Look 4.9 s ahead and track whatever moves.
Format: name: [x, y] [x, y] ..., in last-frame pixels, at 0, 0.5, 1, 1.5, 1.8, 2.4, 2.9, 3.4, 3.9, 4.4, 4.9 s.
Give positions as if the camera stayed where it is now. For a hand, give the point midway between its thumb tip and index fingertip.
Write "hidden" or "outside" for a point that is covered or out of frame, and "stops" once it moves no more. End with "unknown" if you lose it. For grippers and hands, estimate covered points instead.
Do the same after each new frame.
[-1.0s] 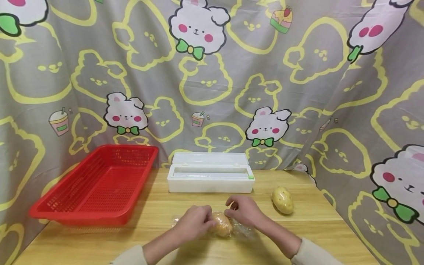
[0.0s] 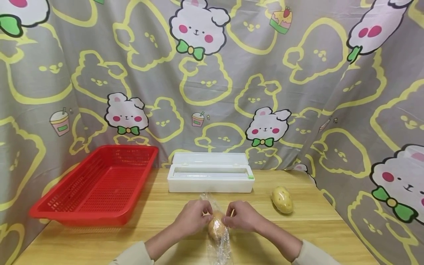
left hand: [212, 219] [212, 235] [217, 262] [218, 264] [214, 258] [210, 245] [210, 233] [215, 225] [219, 230] [218, 229] [216, 224]
right hand: [225, 223] [226, 222] [227, 259] [224, 262] [222, 259] [224, 252] [223, 235] [222, 229] [221, 229] [219, 226] [223, 223]

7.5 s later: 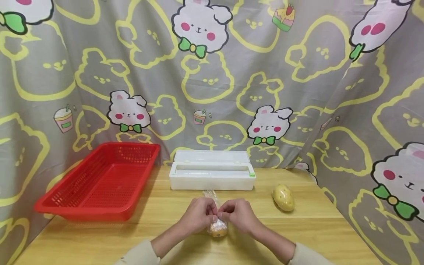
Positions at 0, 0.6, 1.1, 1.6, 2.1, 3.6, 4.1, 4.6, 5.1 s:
left hand: [216, 219] [216, 220] [214, 220] [211, 211] [202, 196] [215, 199] [216, 206] [217, 208] [220, 210]
right hand: [218, 217] [220, 214] [219, 215] [217, 208] [223, 195] [219, 193] [217, 194] [220, 201] [222, 205]

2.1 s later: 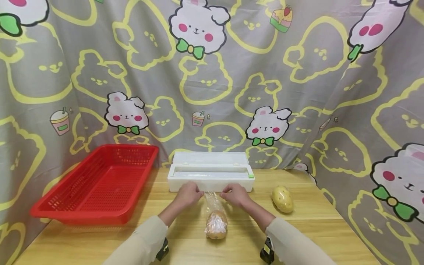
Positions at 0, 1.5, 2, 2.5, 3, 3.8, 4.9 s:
left hand: [201, 198] [213, 201] [215, 208] [215, 210] [218, 212] [213, 212] [219, 218]
right hand: [221, 196] [217, 195] [216, 196] [219, 203] [220, 207] [223, 209] [221, 219]

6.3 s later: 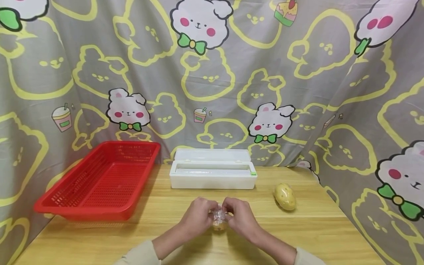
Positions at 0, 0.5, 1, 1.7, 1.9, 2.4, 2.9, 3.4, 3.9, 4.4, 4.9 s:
right hand: [226, 218] [223, 217] [223, 221] [226, 214] [226, 214] [224, 214] [220, 220] [220, 224] [223, 221] [225, 223] [220, 208]

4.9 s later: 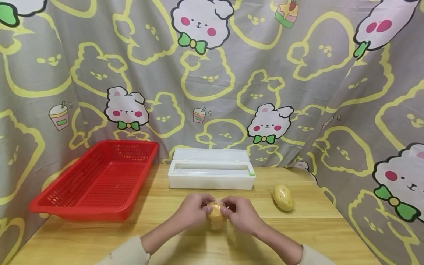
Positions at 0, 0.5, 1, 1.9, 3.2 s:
potato wrapped in clear cling film: [216, 215] [217, 223] stops
left hand: [215, 208] [212, 211] [214, 213] [215, 225] [210, 209]
right hand: [220, 209] [222, 214] [220, 216] [216, 221] [215, 224]

